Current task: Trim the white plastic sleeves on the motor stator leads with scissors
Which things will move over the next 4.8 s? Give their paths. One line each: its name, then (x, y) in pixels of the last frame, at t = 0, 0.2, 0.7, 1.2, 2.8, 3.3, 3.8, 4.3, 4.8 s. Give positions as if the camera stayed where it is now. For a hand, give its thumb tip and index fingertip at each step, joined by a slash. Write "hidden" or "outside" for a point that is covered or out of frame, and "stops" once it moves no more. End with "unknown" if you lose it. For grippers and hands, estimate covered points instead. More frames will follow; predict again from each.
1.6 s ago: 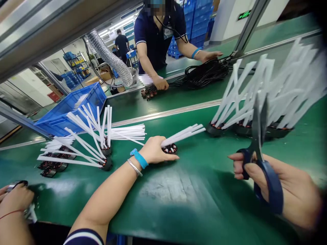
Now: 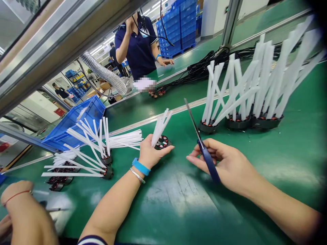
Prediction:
blue-handled scissors: (201, 145) (201, 152) (202, 165) (199, 163) hidden (230, 164) (236, 156) (237, 154) (312, 160)
black motor stator: (161, 142) (163, 145) (164, 145) (166, 147) (164, 149) (164, 148) (151, 119) (163, 117) (166, 121)
bunch of white plastic sleeves: (161, 127) (158, 127) (180, 135) (178, 133) (169, 134) (173, 135) (140, 117) (150, 108) (181, 135)
left hand: (175, 148)/(161, 142) (171, 149)/(159, 141) (168, 148)/(171, 146) (165, 145)/(168, 147) (160, 153)/(160, 154) (173, 158)/(164, 142) (149, 111)/(156, 120) (165, 114)/(159, 116) (165, 141)/(159, 147)

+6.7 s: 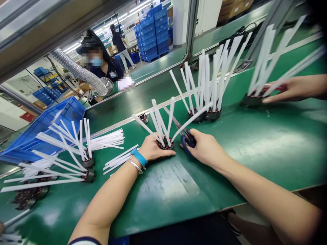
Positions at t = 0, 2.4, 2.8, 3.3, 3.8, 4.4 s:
blue-handled scissors: (182, 132) hidden (185, 153) (187, 154) (186, 149) (184, 144)
black motor stator: (166, 144) (162, 146) (160, 147) (158, 150) (158, 149) (158, 147)
bunch of white plastic sleeves: (162, 122) (161, 126) (160, 122) (153, 120) (159, 116) (166, 113)
left hand: (176, 155)/(170, 143) (171, 133)/(166, 141) (169, 130)/(166, 140) (160, 123)/(160, 134) unknown

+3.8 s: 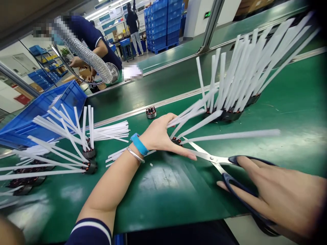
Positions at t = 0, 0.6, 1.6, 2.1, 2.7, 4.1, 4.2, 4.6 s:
blue-handled scissors: (198, 148) (197, 143) (193, 139) (216, 124) (256, 98) (306, 94) (311, 93) (245, 117)
black motor stator: (172, 146) (170, 144) (169, 144) (154, 123) stops
black motor stator: (215, 116) (215, 116) (215, 116) (215, 116) (215, 116) hidden hidden (186, 139)
bunch of white plastic sleeves: (177, 110) (185, 106) (178, 106) (142, 94) (196, 135) hidden hidden hidden

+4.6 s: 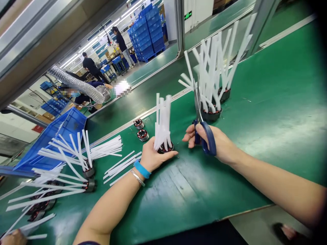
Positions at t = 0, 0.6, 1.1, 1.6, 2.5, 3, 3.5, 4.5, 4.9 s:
blue-handled scissors: (201, 122) (206, 155) (190, 149) (192, 151) (190, 148) (190, 147) (184, 144) (188, 147) (184, 150)
black motor stator: (165, 148) (161, 151) (157, 152) (154, 156) (154, 155) (155, 156) (157, 153) (155, 157) (155, 159)
bunch of white plastic sleeves: (163, 122) (153, 124) (157, 123) (150, 122) (143, 128) (144, 127) (149, 122) (147, 125) (148, 126)
left hand: (177, 154)/(166, 144) (165, 140)/(161, 141) (164, 142)/(162, 142) (161, 140)/(160, 144) (150, 135)/(152, 141) (159, 145)/(149, 143) (161, 135)/(159, 139) (159, 140)/(158, 144) (159, 142)/(159, 145)
right hand: (197, 124)/(189, 131) (216, 172)/(222, 155) (198, 161)/(207, 148) (202, 159)/(215, 152) unknown

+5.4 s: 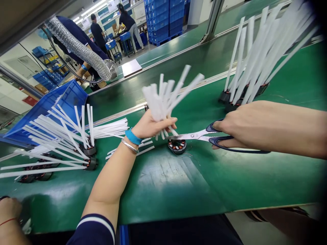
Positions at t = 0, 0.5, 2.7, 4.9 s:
blue-handled scissors: (203, 136) (274, 108) (280, 120) (262, 154)
black motor stator: (235, 106) (235, 106) (235, 106) (226, 136)
bunch of white plastic sleeves: (163, 103) (212, 166) (134, 143) (138, 151)
bunch of white plastic sleeves: (250, 68) (250, 68) (250, 68) (270, 93)
left hand: (178, 119)/(174, 126) (178, 153)/(178, 154) (128, 153)/(125, 142) (268, 117)/(230, 125)
right hand: (215, 151)/(230, 139) (268, 114)/(242, 127) (265, 135)/(245, 130) (277, 169)/(287, 156)

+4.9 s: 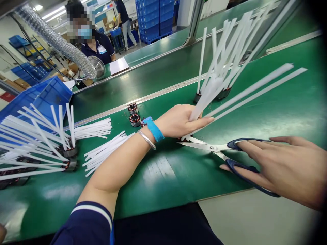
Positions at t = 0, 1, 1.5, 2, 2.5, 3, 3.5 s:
blue-handled scissors: (219, 150) (217, 156) (216, 158) (211, 158) (203, 157) (210, 159) (219, 154)
black motor stator: (187, 136) (185, 142) (183, 143) (182, 144) (180, 144) stops
bunch of white plastic sleeves: (207, 101) (194, 109) (185, 113) (176, 111) (173, 112) (161, 107) (161, 104)
left hand: (217, 120)/(191, 126) (206, 124)/(184, 132) (202, 124)/(191, 134) (203, 120)/(189, 131) (200, 117)/(187, 129) (185, 107)/(179, 121) (184, 104)/(181, 114)
right hand: (227, 162)/(236, 150) (226, 170)/(244, 163) (226, 170)/(246, 165) (219, 168)/(238, 166) (211, 170)/(230, 169) (219, 173)/(238, 172) (222, 167)/(245, 162)

